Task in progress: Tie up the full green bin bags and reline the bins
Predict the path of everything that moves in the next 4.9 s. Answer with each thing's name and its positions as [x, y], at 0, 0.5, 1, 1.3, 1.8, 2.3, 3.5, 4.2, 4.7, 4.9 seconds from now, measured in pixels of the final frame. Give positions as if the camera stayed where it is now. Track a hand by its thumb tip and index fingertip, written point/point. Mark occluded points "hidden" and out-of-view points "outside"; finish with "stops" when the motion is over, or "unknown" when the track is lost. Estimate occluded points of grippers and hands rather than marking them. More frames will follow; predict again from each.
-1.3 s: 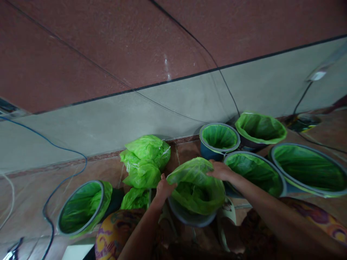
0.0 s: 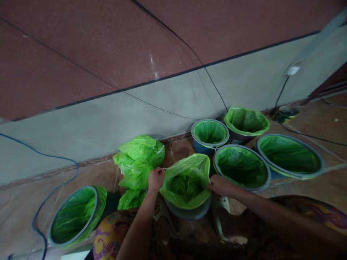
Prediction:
full green drawstring bin bag: [187, 183] [188, 188] [185, 187] [183, 187] [184, 189] [184, 189] [184, 188] [184, 191] [185, 189] [185, 188]
left hand: [164, 170]/[166, 173] [178, 157]/[180, 149] [191, 164]/[191, 169] [186, 156]/[186, 164] [180, 157]/[182, 165] [181, 166]/[186, 165] [170, 162]/[172, 167] [181, 163]/[183, 159] [183, 166]/[183, 170] [183, 167]/[182, 172]
right hand: [207, 188]/[213, 193] [188, 153]/[182, 152] [182, 154]/[178, 156] [182, 156]/[179, 158] [188, 159]/[182, 158] [184, 166]/[178, 165] [193, 158]/[191, 162] [178, 170]/[179, 171] [179, 156]/[180, 158] [182, 154]/[181, 152]

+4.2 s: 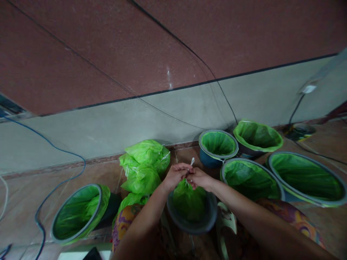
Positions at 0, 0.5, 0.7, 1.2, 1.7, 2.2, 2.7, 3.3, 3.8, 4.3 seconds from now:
left hand: [189, 171]/[191, 167] [190, 175]/[190, 178] [189, 176]/[188, 181] [192, 175]/[191, 182] [188, 179]/[189, 178] [187, 172]/[191, 170] [189, 172]/[189, 171] [186, 187]/[187, 186] [191, 186]/[194, 181] unknown
right hand: [185, 178]/[186, 180] [187, 164]/[188, 166] [190, 162]/[189, 160] [188, 173]/[187, 165] [195, 182]/[195, 186] [190, 174]/[190, 179] [190, 171]/[189, 175] [196, 189]/[188, 175] [186, 173]/[184, 168] [186, 185]/[178, 174]

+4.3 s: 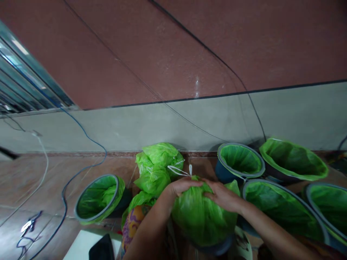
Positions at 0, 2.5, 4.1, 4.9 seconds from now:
full green drawstring bin bag: [203, 213] [151, 164] stops
right hand: [203, 196]/[195, 182] [156, 161]/[158, 164] [248, 172]/[244, 161] [219, 174]/[220, 176]

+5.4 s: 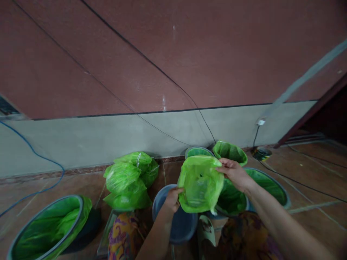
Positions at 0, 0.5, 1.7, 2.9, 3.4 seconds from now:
empty green bin liner: [201, 184] [212, 154] [188, 189] [192, 208] [187, 190]
left hand: [184, 189]/[186, 190] [145, 169]/[148, 157] [155, 190]/[158, 177] [163, 188]/[169, 179] [131, 186]/[134, 177]

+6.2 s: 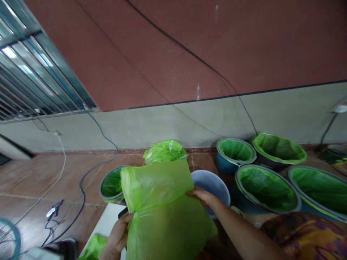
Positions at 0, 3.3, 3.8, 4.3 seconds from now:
empty green bin liner: [165, 209] [205, 198] [207, 191] [213, 195]
right hand: [188, 195]/[184, 193] [209, 194]/[207, 187] [223, 193]/[218, 194] [224, 190]/[221, 189]

